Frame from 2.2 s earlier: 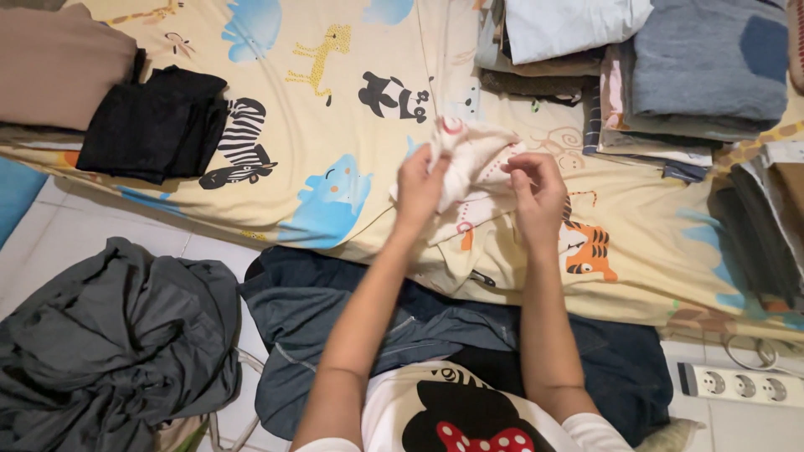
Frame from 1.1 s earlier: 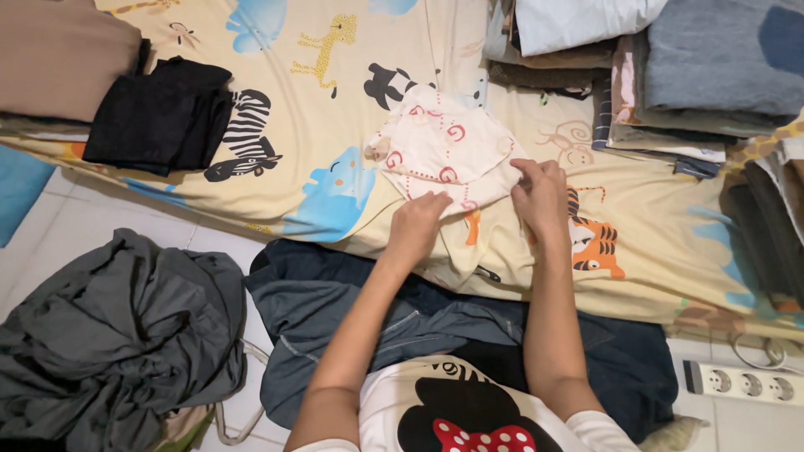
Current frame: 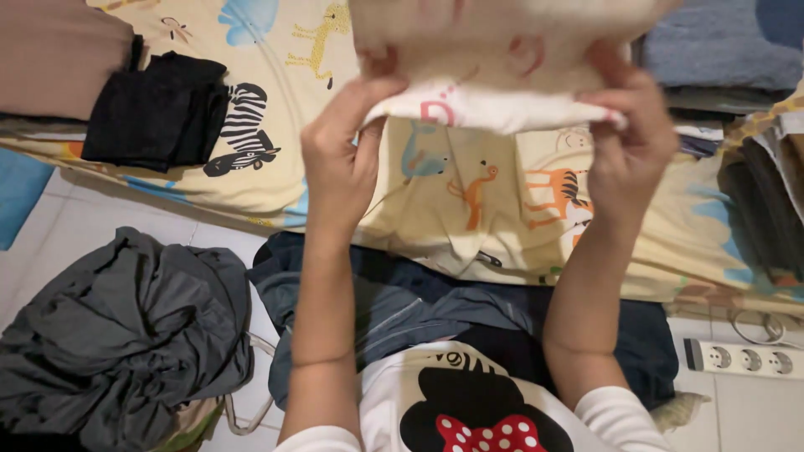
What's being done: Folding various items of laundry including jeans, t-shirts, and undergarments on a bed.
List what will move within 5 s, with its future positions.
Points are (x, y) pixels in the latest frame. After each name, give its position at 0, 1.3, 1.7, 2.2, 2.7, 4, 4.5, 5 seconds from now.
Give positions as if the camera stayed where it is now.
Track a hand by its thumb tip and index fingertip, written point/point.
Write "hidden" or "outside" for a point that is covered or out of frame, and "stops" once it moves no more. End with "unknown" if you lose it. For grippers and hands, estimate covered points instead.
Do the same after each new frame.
white cloth with red G pattern: (496, 65) (448, 167) (451, 166) (460, 173) (464, 186) (456, 177) (459, 167) (477, 171)
left hand: (381, 121)/(392, 100) (422, 180)/(410, 155) (423, 187)/(415, 178) (423, 184)/(415, 183) (425, 195)/(418, 189) (391, 186)/(391, 169) (453, 196)/(446, 162) (437, 228)/(428, 184)
right hand: (577, 115)/(575, 112) (496, 166)/(503, 139) (507, 167)/(504, 151) (511, 162)/(508, 154) (515, 172)/(518, 159) (526, 159)/(528, 147) (465, 194)/(466, 159) (554, 172)/(558, 150)

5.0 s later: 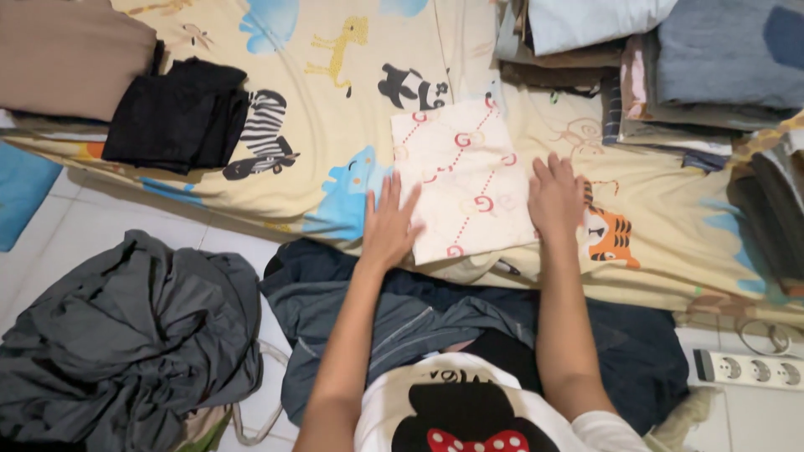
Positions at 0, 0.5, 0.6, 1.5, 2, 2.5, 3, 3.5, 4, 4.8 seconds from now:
left hand: (423, 232)/(414, 190) (432, 238)/(441, 210) (429, 228)/(439, 208) (406, 202)/(377, 171) (446, 188)/(439, 152) (418, 187)/(406, 162) (408, 210)/(382, 170) (411, 177)/(395, 143) (399, 171)/(397, 141) (462, 176)/(448, 144)
right hand: (533, 182)/(536, 161) (510, 208)/(511, 176) (492, 237)/(489, 193) (521, 191)/(519, 170) (462, 183)/(462, 158) (493, 175)/(503, 155) (504, 201)/(511, 165) (502, 174)/(509, 147) (510, 173)/(512, 149) (496, 185)/(505, 160)

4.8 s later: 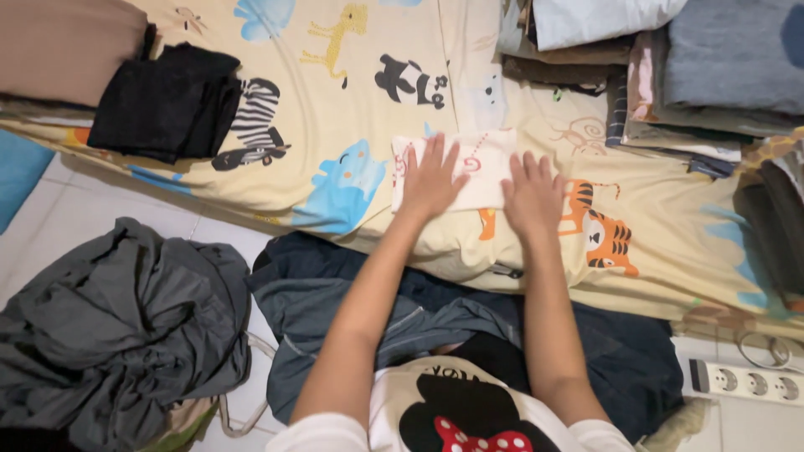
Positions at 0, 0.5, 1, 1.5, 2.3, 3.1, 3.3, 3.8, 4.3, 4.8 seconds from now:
white cloth with red G pattern: (460, 171) (467, 167) (489, 160) (455, 202) (463, 176) (457, 177) (455, 175) (467, 172) (308, 104) (301, 130)
left hand: (467, 171)/(454, 137) (471, 156)/(462, 142) (475, 142)/(475, 118) (423, 196)/(431, 198) (431, 173)/(415, 154) (453, 180)/(443, 149) (448, 172)/(414, 142) (449, 177)/(430, 150) (294, 134)/(259, 121) (365, 172)/(333, 142)
right hand: (502, 182)/(512, 156) (510, 173)/(526, 141) (509, 177)/(507, 168) (492, 210)/(477, 193) (503, 179)/(518, 154) (468, 181)/(471, 153) (486, 175)/(496, 148) (497, 172)/(522, 147) (500, 174)/(527, 149) (525, 188)/(552, 159)

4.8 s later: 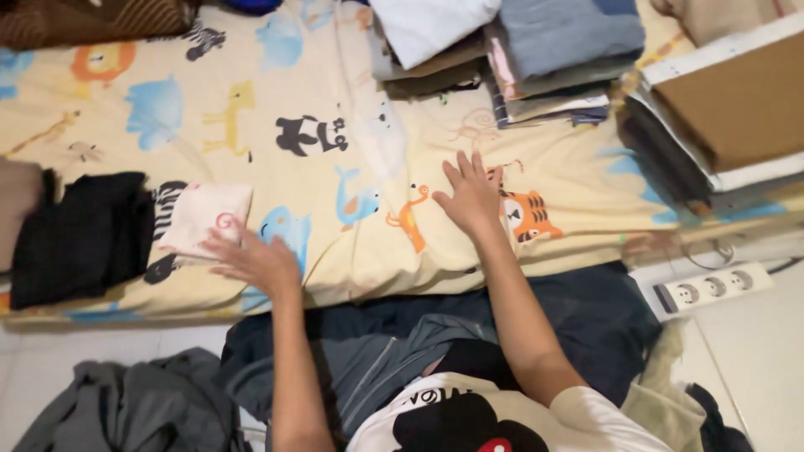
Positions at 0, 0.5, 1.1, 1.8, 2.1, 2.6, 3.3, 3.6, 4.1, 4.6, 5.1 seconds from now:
white cloth with red G pattern: (209, 221) (178, 230) stops
mustard brown cloth: (741, 100) (741, 100) (620, 116) (468, 185) (467, 185) (470, 181) (366, 229) (366, 217) stops
left hand: (286, 236)/(242, 221) (386, 227)/(360, 201) (386, 229)/(359, 203) (426, 188)/(394, 169) (426, 188)/(401, 159) (416, 187)/(406, 176) (287, 223)/(273, 206) (334, 234)/(326, 210) (390, 243)/(375, 217) (381, 238)/(374, 214) (387, 241)/(374, 213)
right hand: (436, 193)/(448, 160) (643, 138)/(666, 116) (553, 150)/(549, 135) (505, 175)/(526, 145) (507, 173)/(519, 150) (517, 179)/(513, 169) (372, 262)/(362, 238) (408, 208)/(407, 174) (423, 212)/(416, 173) (436, 205)/(425, 185) (447, 214)/(437, 195)

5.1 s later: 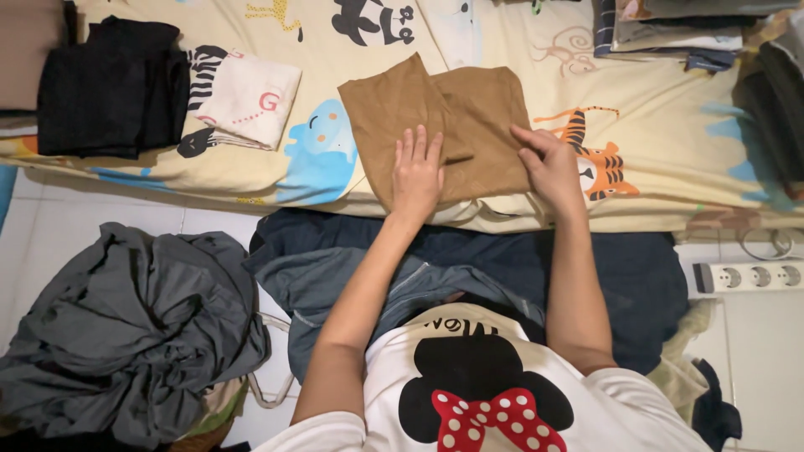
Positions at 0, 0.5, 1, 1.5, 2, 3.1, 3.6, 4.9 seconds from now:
mustard brown cloth: (436, 136) (449, 133) (449, 133) (442, 126) (445, 92) (430, 112) stops
left hand: (443, 169)/(439, 134) (420, 248)/(419, 235) (428, 224)/(425, 211) (465, 153)/(452, 114) (304, 70)/(316, 66) (521, 212)/(506, 174) (527, 174)/(523, 155) (516, 188)/(494, 124)
right hand: (522, 153)/(517, 129) (570, 206)/(573, 190) (568, 198)/(567, 183) (513, 111)/(528, 107) (575, 98)/(581, 74) (502, 119)/(510, 95) (496, 131)/(501, 94) (514, 129)/(520, 97)

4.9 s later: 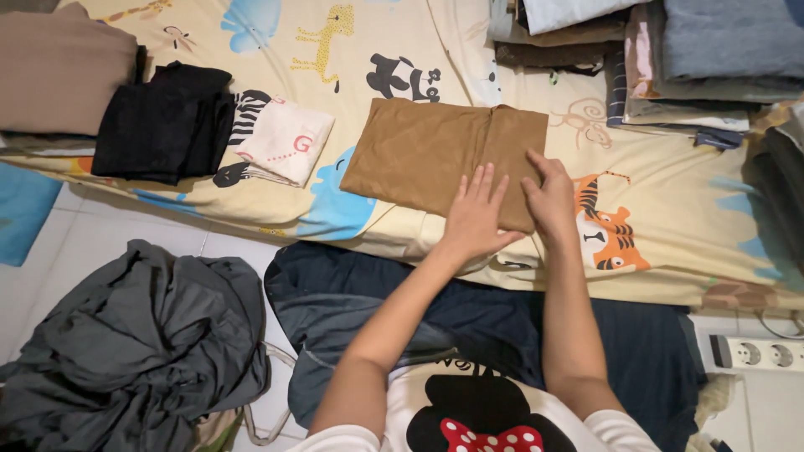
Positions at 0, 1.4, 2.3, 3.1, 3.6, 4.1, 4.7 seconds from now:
mustard brown cloth: (450, 161) (434, 157) (433, 160) (432, 163) (436, 162) (435, 160) (400, 152)
left hand: (526, 235)/(507, 174) (449, 193)/(429, 174) (504, 154)/(490, 130) (502, 159)/(498, 125) (488, 219)/(483, 173) (455, 218)/(464, 179) (373, 172)/(389, 162)
right hand: (527, 180)/(534, 151) (458, 197)/(462, 164) (489, 188)/(482, 179) (495, 188)/(492, 187) (503, 186)/(497, 180) stops

